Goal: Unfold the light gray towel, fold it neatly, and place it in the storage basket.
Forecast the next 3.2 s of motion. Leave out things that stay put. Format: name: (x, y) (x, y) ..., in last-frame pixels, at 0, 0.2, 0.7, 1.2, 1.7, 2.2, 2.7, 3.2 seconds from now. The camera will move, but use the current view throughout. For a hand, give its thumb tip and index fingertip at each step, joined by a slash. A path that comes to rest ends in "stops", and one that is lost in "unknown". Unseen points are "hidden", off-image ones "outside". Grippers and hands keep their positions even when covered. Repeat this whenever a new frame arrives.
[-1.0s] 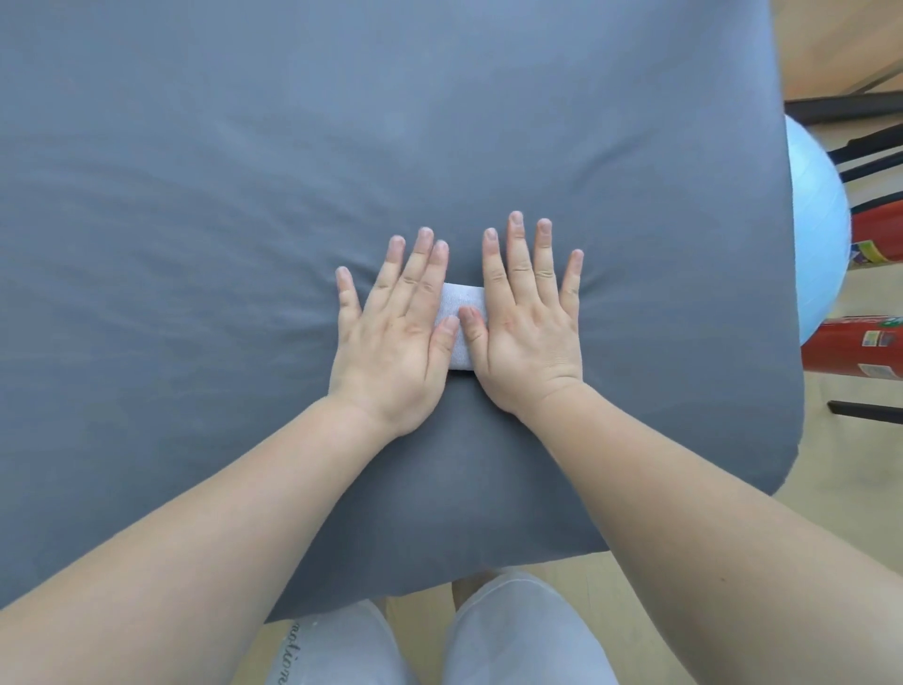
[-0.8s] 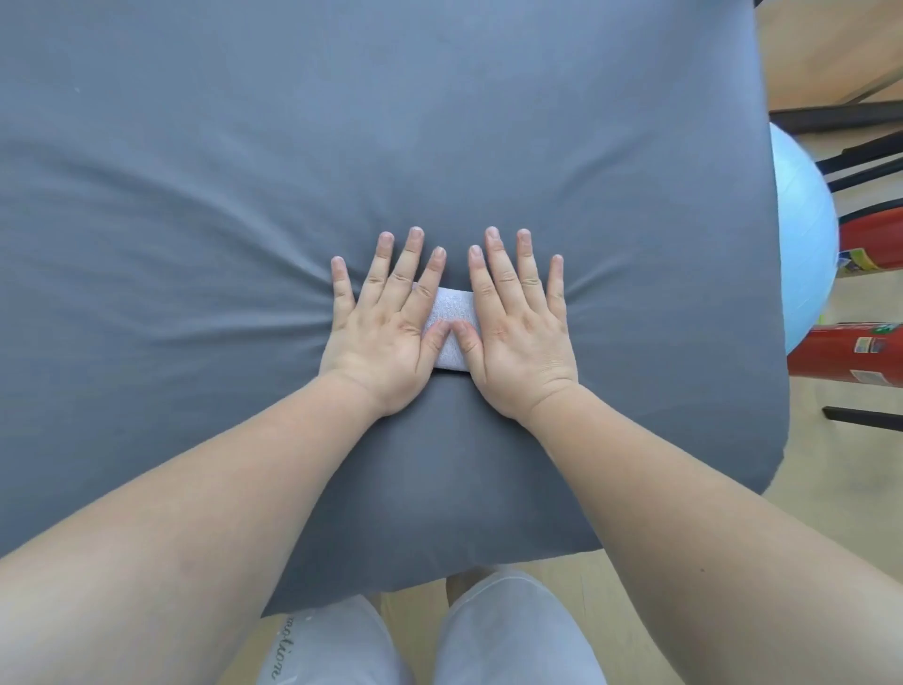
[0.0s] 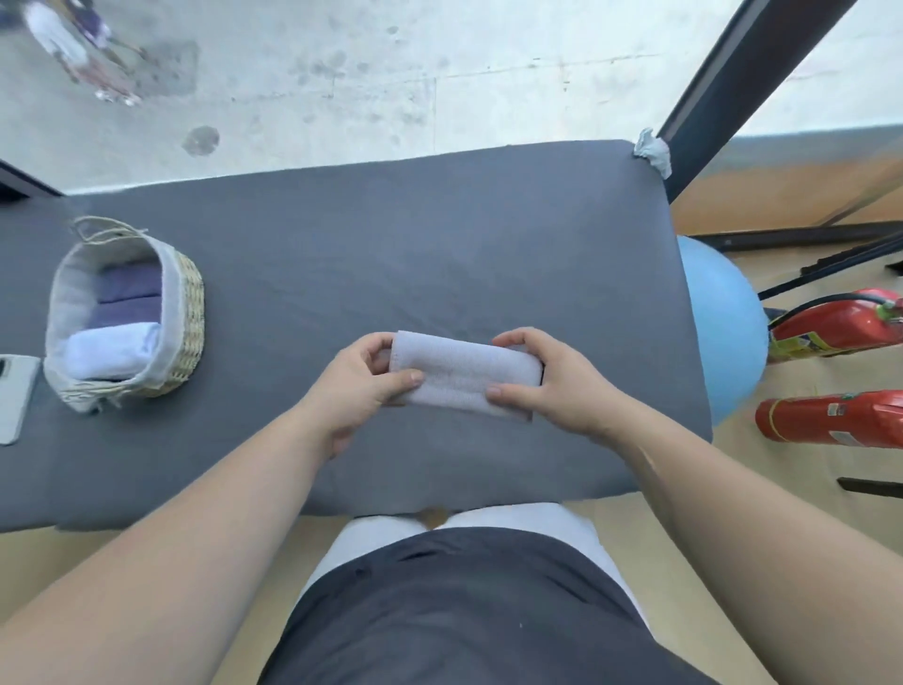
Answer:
light gray folded towel: (464, 374) (427, 361) (129, 371) (77, 371) (97, 293) (126, 308) stops
left hand: (423, 382)/(417, 349) (379, 367)/(379, 334) (84, 378)/(93, 355) (39, 369)/(39, 351) (64, 290)/(58, 277) (101, 327)/(115, 307) (117, 333)/(103, 296) (118, 331)/(112, 296)
right hand: (489, 391)/(494, 348) (456, 369)/(458, 324) (145, 384)/(156, 344) (88, 360)/(107, 336) (103, 284)/(112, 271) (128, 322)/(133, 297) (110, 327)/(132, 289) (117, 327)/(139, 291)

